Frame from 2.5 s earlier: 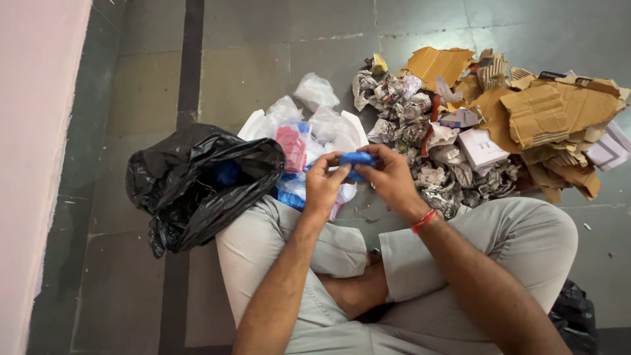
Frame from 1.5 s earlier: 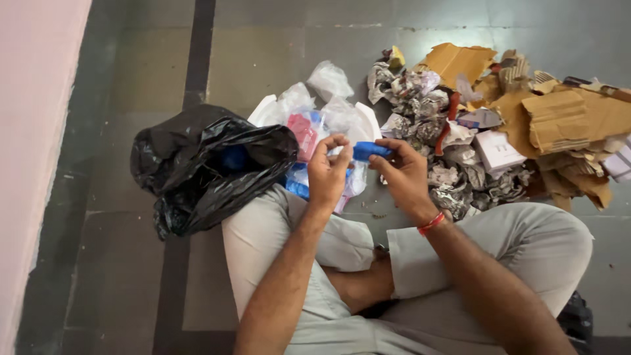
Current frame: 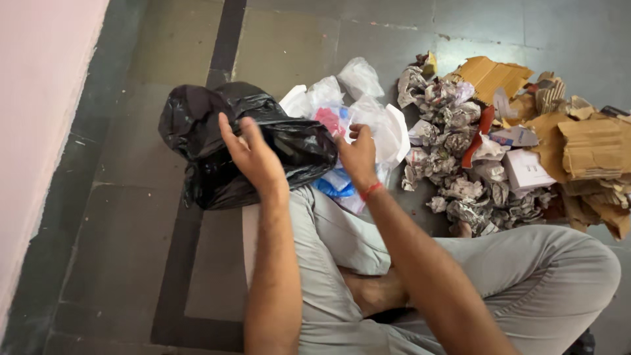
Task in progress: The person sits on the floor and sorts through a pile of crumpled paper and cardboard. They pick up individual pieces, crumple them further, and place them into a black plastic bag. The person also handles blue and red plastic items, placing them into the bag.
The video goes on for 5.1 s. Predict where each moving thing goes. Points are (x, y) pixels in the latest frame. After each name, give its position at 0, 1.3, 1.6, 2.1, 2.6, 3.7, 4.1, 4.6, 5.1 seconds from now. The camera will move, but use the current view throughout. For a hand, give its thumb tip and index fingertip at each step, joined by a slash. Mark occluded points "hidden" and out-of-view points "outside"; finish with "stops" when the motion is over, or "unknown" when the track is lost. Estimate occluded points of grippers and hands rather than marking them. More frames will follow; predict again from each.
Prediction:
clear plastic case: (333, 122) (415, 151) (405, 163) (406, 153) (394, 171) (376, 168) (375, 170) (386, 158) (387, 174)
red plastic wrapper: (329, 121) (413, 140) (409, 145) (418, 139) (402, 147) (399, 152) (423, 118) (388, 46) (351, 113)
left hand: (244, 121)/(221, 112) (392, 160)/(393, 156) (366, 152)/(371, 150) (394, 159)/(385, 143) (384, 153)/(391, 149) (369, 147)/(375, 143) (367, 152)/(366, 153) (394, 158)/(383, 159) (376, 153)/(376, 151)
right hand: (336, 131)/(352, 124) (403, 188)/(406, 179) (435, 164)/(449, 146) (423, 167)/(431, 162) (390, 190)/(396, 173) (416, 162)/(411, 160) (440, 110)/(438, 109) (423, 23)/(410, 26) (379, 103)/(388, 87)

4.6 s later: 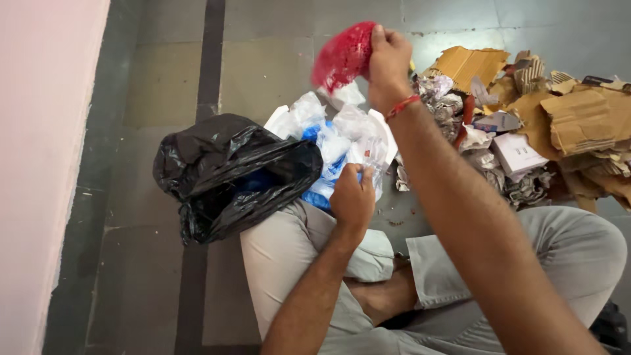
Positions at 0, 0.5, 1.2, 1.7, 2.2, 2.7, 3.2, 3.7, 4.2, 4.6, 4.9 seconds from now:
clear plastic case: (363, 168) (368, 183) (378, 184) (371, 181) (362, 167) (342, 157) (360, 162) (357, 160) (361, 152) (364, 144) (363, 142)
red plastic wrapper: (344, 57) (319, 129) stops
left hand: (371, 166)/(361, 168) (354, 162)/(355, 160) (356, 166)/(358, 162) (372, 174)/(373, 157) (352, 156)/(346, 143) (340, 161)/(341, 148) (342, 160)/(337, 144) (361, 165)/(356, 145) (349, 161)/(353, 148) stops
right hand: (376, 27)/(365, 33) (347, 113)/(355, 96) (397, 179)/(408, 145) (391, 163)/(382, 156) (387, 163)/(391, 155) (354, 206)/(353, 187) (377, 175)/(380, 168) (363, 192)/(363, 175) (381, 173)/(383, 161) stops

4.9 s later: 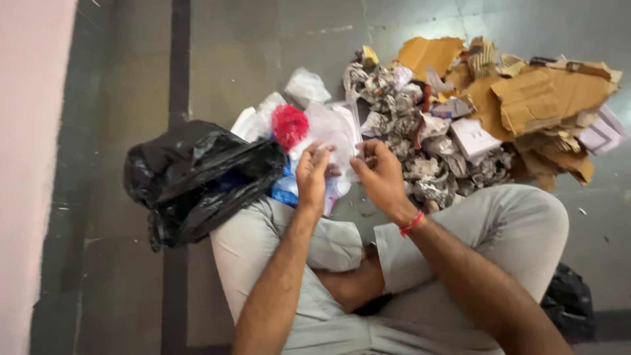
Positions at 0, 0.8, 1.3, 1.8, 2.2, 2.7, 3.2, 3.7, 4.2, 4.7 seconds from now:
clear plastic case: (333, 135) (316, 140) (334, 134) (322, 159) (243, 187) (250, 161) hidden hidden hidden hidden
red plastic wrapper: (289, 126) (289, 126) (289, 126) (289, 126) (289, 126) (289, 126) (291, 124) (325, 163) (349, 176) (349, 170)
left hand: (324, 152)/(324, 142) (324, 153)/(323, 140) (328, 153)/(320, 139) (305, 184)/(286, 144) (175, 170)/(169, 155) (154, 160)/(147, 147) (225, 165)/(210, 150) (308, 152)/(316, 145) (346, 172)/(338, 148) (336, 172)/(336, 162)
right hand: (352, 161)/(356, 152) (335, 181)/(337, 160) (355, 158)/(361, 141) (360, 161)/(360, 151) (282, 188)/(271, 186) (273, 168)/(264, 160) (306, 133)/(295, 130) (340, 148)/(333, 140) (358, 173)/(356, 154) (353, 182)/(348, 163)

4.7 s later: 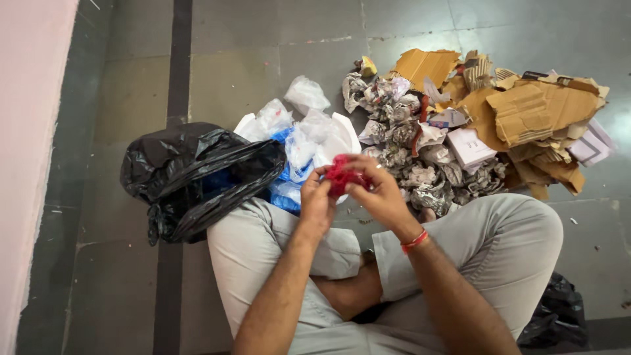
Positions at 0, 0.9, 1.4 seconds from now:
red plastic wrapper: (345, 175) (345, 172) (277, 147)
black plastic bag: (197, 180) (197, 180) (203, 169)
left hand: (332, 177)/(332, 167) (337, 173)/(337, 168) (198, 180)/(184, 159)
right hand: (349, 186)/(345, 168) (340, 183)/(342, 162) (288, 159)/(286, 141)

